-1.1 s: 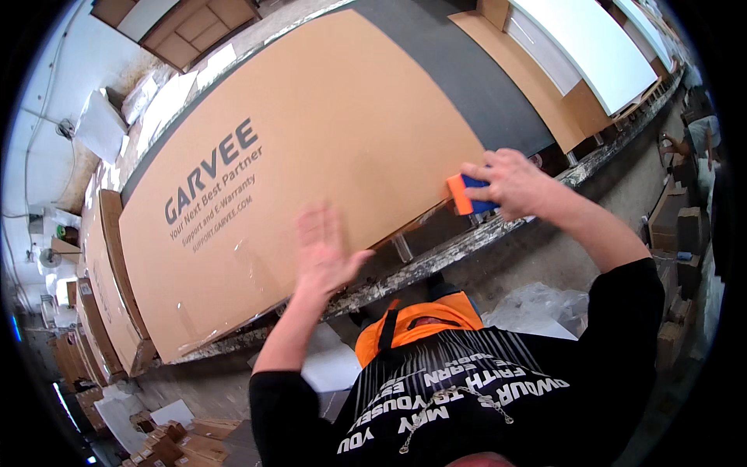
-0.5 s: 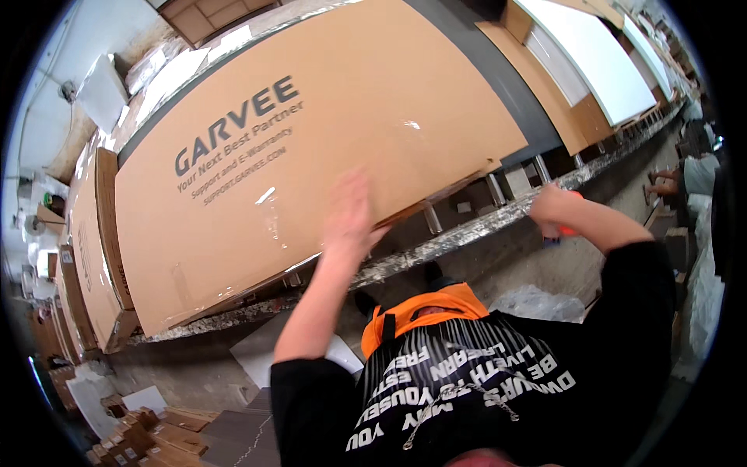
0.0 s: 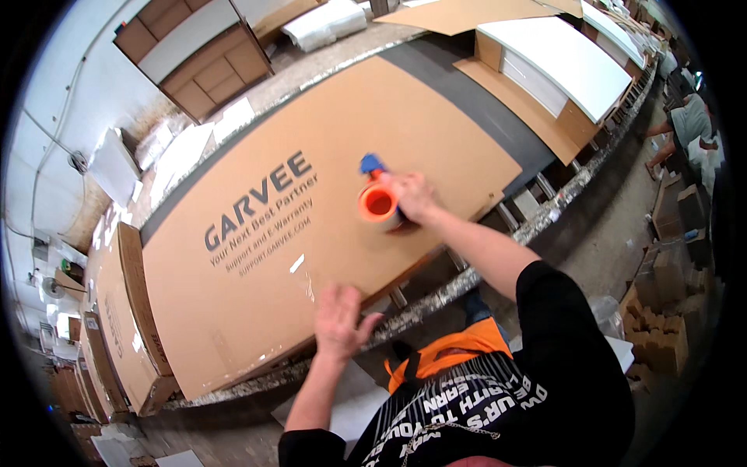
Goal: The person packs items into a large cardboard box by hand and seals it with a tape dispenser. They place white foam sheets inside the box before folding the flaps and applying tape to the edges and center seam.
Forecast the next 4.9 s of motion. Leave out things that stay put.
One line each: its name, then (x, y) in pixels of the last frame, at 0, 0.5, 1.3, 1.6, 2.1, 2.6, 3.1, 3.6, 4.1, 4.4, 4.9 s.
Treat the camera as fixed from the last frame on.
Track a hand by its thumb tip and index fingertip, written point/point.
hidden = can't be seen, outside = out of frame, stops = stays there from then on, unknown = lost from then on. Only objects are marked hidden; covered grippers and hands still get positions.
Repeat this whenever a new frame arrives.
orange and blue tape dispenser: (381, 196) (300, 286) (300, 286) (300, 286) (300, 286) (300, 286) (300, 286) (300, 286) (300, 286) (300, 286) (241, 285)
large GARVEE cardboard box: (324, 222) (311, 230) (330, 250) (344, 271) (342, 332) (334, 319) (282, 319) (274, 319) (258, 302) (237, 281) (252, 256)
left hand: (371, 316)/(351, 292) (425, 241)/(397, 220) (403, 297)/(383, 279) (421, 339)/(378, 334) (449, 402)/(406, 396) (420, 419)/(410, 412) (328, 401)/(303, 389) (332, 393)/(294, 381) (346, 377)/(324, 349) (343, 321)/(314, 287) (346, 303)/(316, 269)
right hand: (380, 183)/(382, 187) (341, 126)/(338, 108) (349, 110)/(351, 101) (407, 137)/(407, 123) (492, 263)/(499, 235) (507, 284)/(505, 251) (403, 293)/(414, 260) (444, 296)/(443, 297) (394, 282)/(394, 256) (343, 209)/(348, 193) (228, 286)/(239, 275)

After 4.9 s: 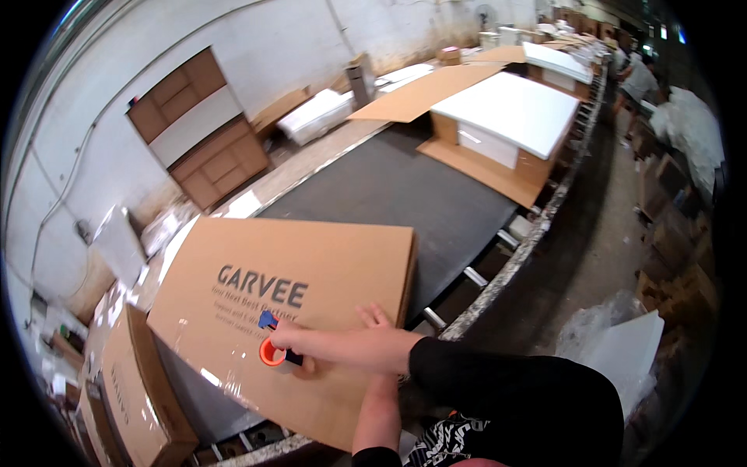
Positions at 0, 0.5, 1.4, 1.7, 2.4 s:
orange and blue tape dispenser: (278, 347) (337, 241) (408, 320) (282, 416) (416, 378)
large GARVEE cardboard box: (292, 313) (269, 318) (272, 341) (266, 341) (266, 346)
left hand: (390, 339)/(358, 313) (382, 317)/(340, 300) (366, 377)/(336, 352) (358, 437)/(319, 429) (359, 415)/(321, 401)
right hand: (269, 343)/(278, 333) (330, 260)/(327, 254) (418, 332)/(400, 314) (311, 409)/(300, 394) (425, 380)/(410, 373)

